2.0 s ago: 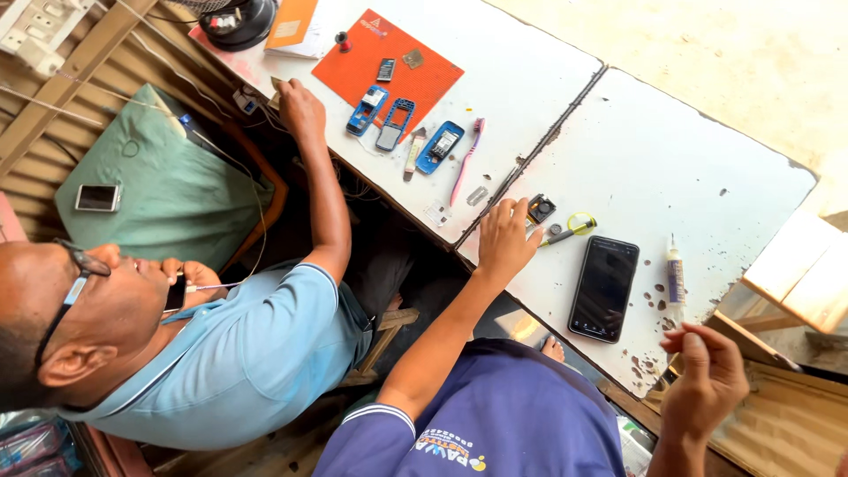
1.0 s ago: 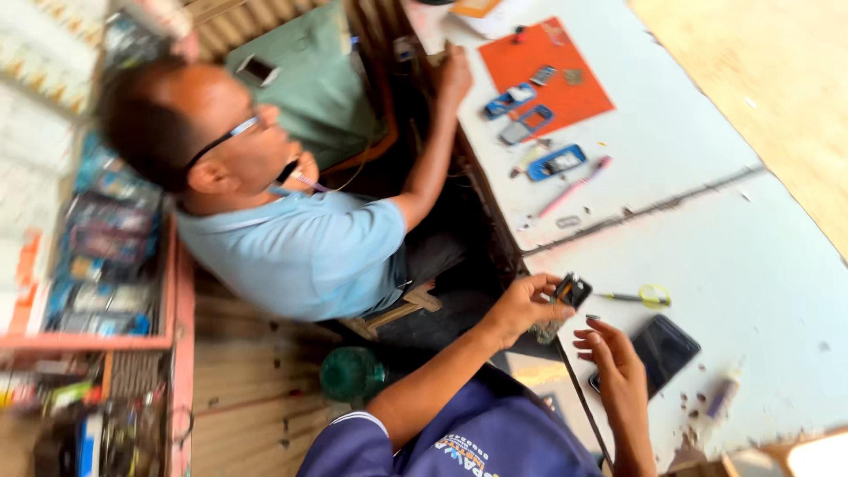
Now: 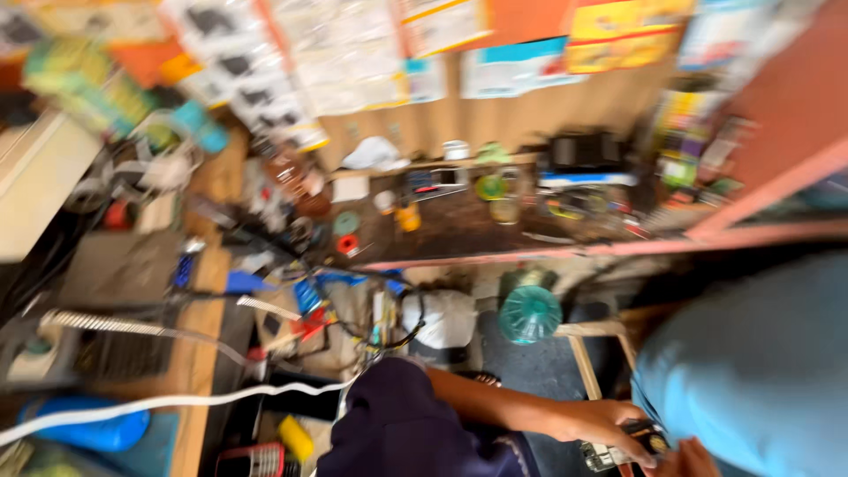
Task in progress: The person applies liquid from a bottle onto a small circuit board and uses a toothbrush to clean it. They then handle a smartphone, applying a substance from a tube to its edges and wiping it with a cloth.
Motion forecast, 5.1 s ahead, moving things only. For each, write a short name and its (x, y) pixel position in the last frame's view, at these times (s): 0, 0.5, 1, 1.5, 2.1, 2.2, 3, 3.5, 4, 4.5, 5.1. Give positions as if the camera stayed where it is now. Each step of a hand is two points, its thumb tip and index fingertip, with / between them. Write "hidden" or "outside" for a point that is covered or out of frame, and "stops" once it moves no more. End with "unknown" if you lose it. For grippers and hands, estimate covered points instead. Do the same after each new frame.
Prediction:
small phone circuit board: (623, 445) (607, 435) (582, 259) (805, 39) outside outside outside outside outside outside outside
orange squeeze bottle with black nozzle: (407, 215) (407, 215) (611, 285) (809, 265) outside outside outside outside outside outside outside
left hand: (646, 458)/(655, 442) (644, 446)/(640, 448) (588, 235)/(599, 245) (774, 17)/(822, 47) outside outside outside outside outside outside outside
right hand: (646, 428)/(658, 421) (502, 272)/(535, 240) (587, 297)/(631, 276) (795, 282)/(814, 281) outside outside outside outside outside outside outside

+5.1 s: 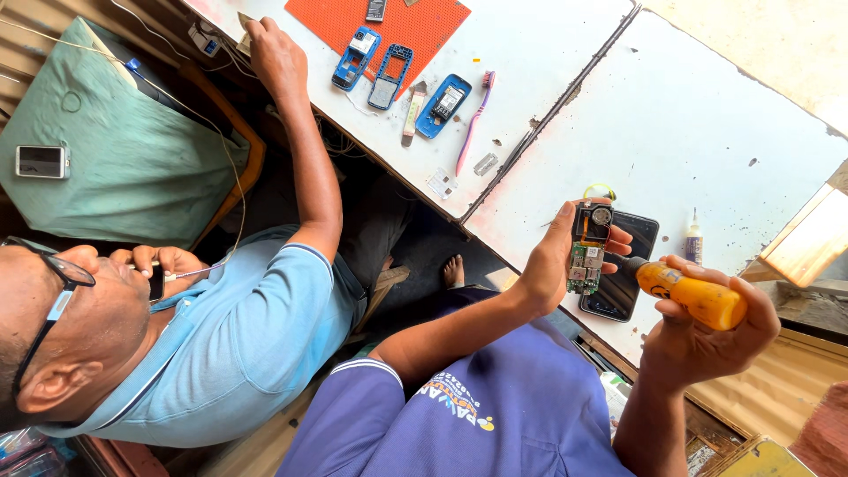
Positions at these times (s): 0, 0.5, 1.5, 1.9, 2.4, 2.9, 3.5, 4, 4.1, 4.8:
small phone circuit board: (588, 249) (586, 241) (510, 230) (497, 238) (553, 275) (552, 274) (551, 274) (532, 271) (521, 270) (511, 268)
orange squeeze bottle with black nozzle: (685, 291) (672, 317) (706, 185) (683, 191) stops
left hand: (564, 204)/(610, 204) (559, 196)/(606, 197) (475, 182)/(512, 180) (475, 196)/(507, 196) (563, 228)/(580, 248) (561, 222)/(583, 248) (559, 222)/(580, 247) (535, 221)/(560, 242) (522, 221)/(548, 240) (506, 218)/(536, 237)
right hand: (663, 301)/(735, 289) (649, 322)/(717, 314) (687, 202)/(718, 184) (658, 230)/(694, 215) (654, 266)/(643, 256) (655, 269)/(645, 264) (640, 276)/(647, 261) (612, 300)/(647, 273) (605, 311)/(645, 278) (608, 294)/(643, 266)

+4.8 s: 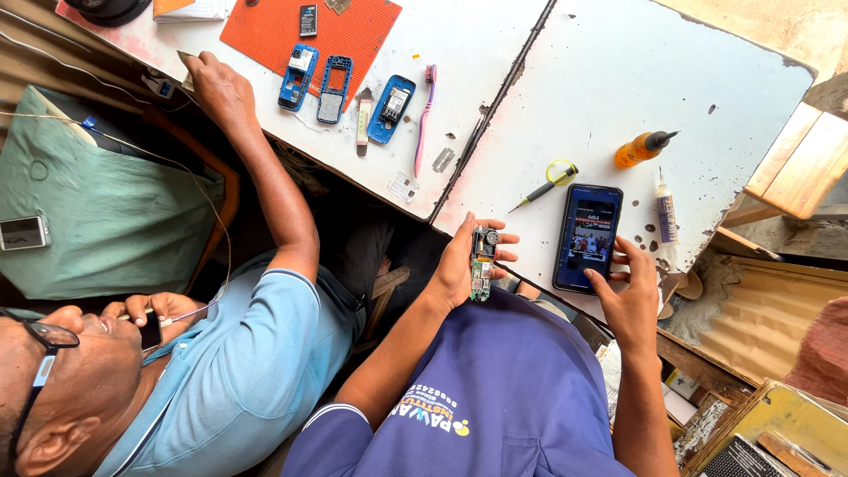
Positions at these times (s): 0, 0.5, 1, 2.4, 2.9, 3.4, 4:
small phone circuit board: (482, 262) (482, 263) (482, 262) (447, 259) (400, 255) (397, 228) (426, 221)
pink toothbrush: (423, 119) (423, 119) (423, 119) (423, 119) (445, 102) (493, 262) (456, 257)
left hand: (467, 213)/(503, 226) (469, 213)/(504, 226) (468, 213)/(503, 225) (411, 222)/(453, 224) (351, 228)/(399, 221) (337, 216)/(382, 187) (369, 201)/(421, 181)
right hand: (586, 271)/(616, 237) (576, 251)/(623, 222) (600, 269)/(624, 235) (570, 258)/(574, 242) (429, 142)/(431, 133) (506, 299)/(502, 276) (495, 300)/(480, 271)

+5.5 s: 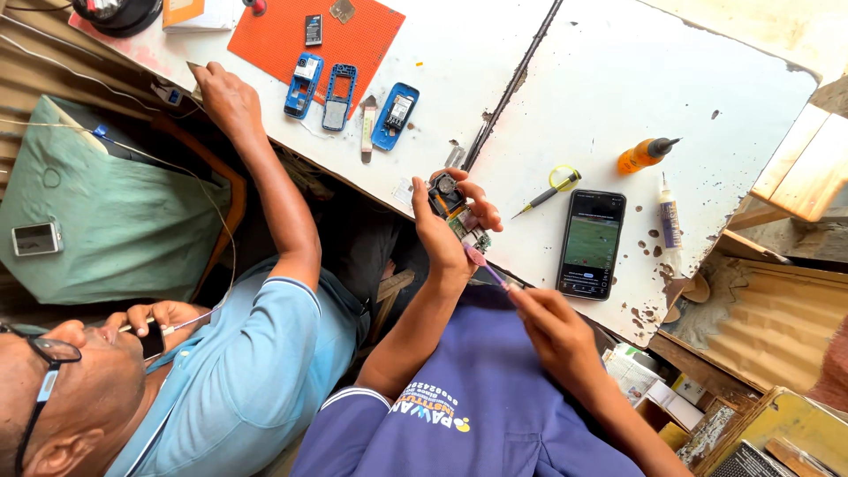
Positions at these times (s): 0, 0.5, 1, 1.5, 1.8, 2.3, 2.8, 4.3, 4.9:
small phone circuit board: (458, 215) (426, 236) (460, 265) (487, 244) (511, 241) (468, 226) (468, 213) stops
pink toothbrush: (493, 270) (525, 244) (492, 255) (528, 240) (550, 236) (558, 233) stops
left hand: (407, 186)/(455, 180) (384, 210)/(424, 202) (448, 234)/(472, 247) (468, 206)/(498, 217) (494, 202)/(526, 215) (444, 192)/(478, 197) (442, 177)/(477, 185) (445, 181)/(478, 187) (447, 182)/(480, 188)
right hand: (530, 309)/(524, 284) (564, 267)/(579, 241) (621, 240)/(615, 218) (620, 274)/(622, 257) (618, 275)/(621, 260) (614, 239)/(614, 218) (618, 238)/(615, 214) (594, 275)/(588, 268) (583, 294)/(575, 285)

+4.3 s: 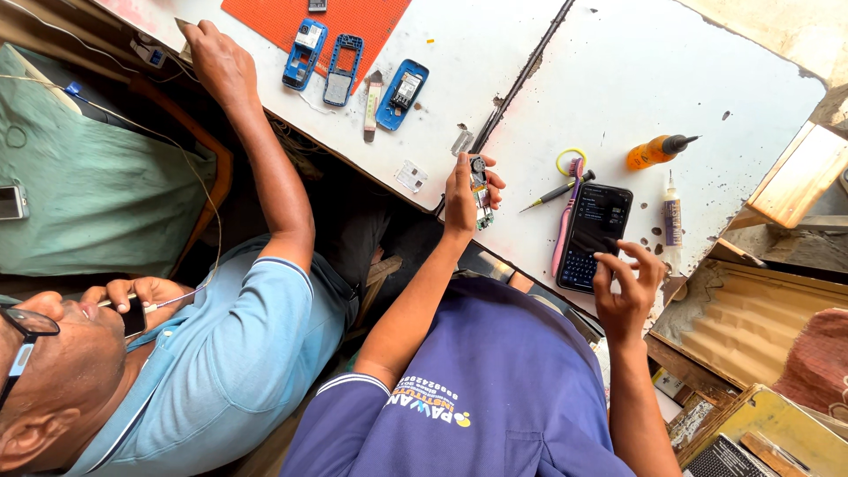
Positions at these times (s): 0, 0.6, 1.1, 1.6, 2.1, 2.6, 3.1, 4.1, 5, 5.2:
right hand: (601, 262)/(597, 254) (588, 281)/(582, 271) (615, 294)/(607, 286) (607, 289)/(601, 280) (579, 284)/(574, 273) (596, 287)/(589, 278) (609, 286)/(605, 278) (626, 288)/(617, 278) stops

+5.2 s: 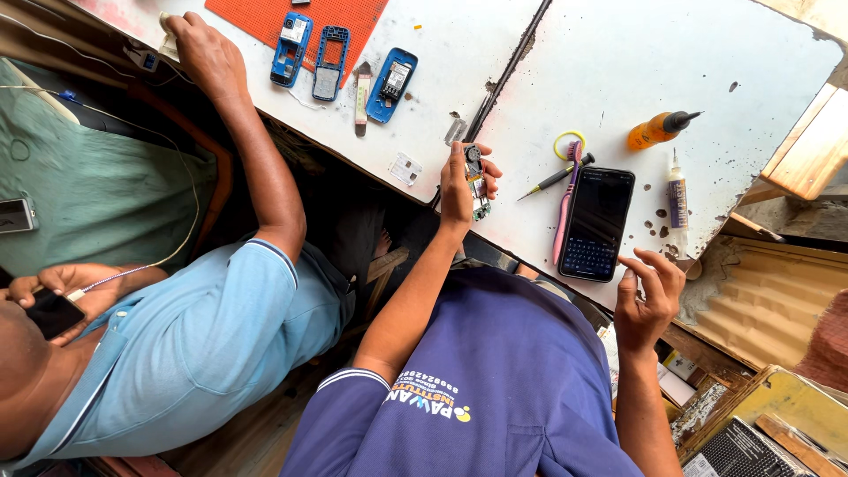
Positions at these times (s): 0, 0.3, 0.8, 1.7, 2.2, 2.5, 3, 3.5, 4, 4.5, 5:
small phone circuit board: (476, 182) (477, 182) (477, 180) (477, 181) (476, 181) (478, 182) (477, 181) (477, 182) (475, 183) (461, 230) (463, 220)
orange squeeze bottle with black nozzle: (659, 130) (659, 130) (659, 130) (659, 130) (659, 130) (659, 130) (659, 130) (659, 130) (659, 130) (659, 130) (658, 212)
left hand: (452, 145)/(486, 154) (454, 145)/(488, 153) (455, 144)/(488, 153) (454, 144)/(488, 153) (455, 143)/(488, 153) (455, 144)/(488, 153) (454, 144)/(487, 153) (454, 144)/(488, 154) (453, 144)/(489, 154) (425, 187)/(482, 192) (422, 186)/(477, 180)
right hand: (628, 269)/(621, 261) (629, 269)/(625, 261) (629, 268)/(626, 262) (607, 268)/(603, 258) (615, 271)/(610, 261) (615, 269)/(610, 259) (603, 256)/(598, 244) (626, 274)/(621, 264) (648, 272)/(642, 266) (640, 161)/(693, 127) (651, 227)/(676, 204)

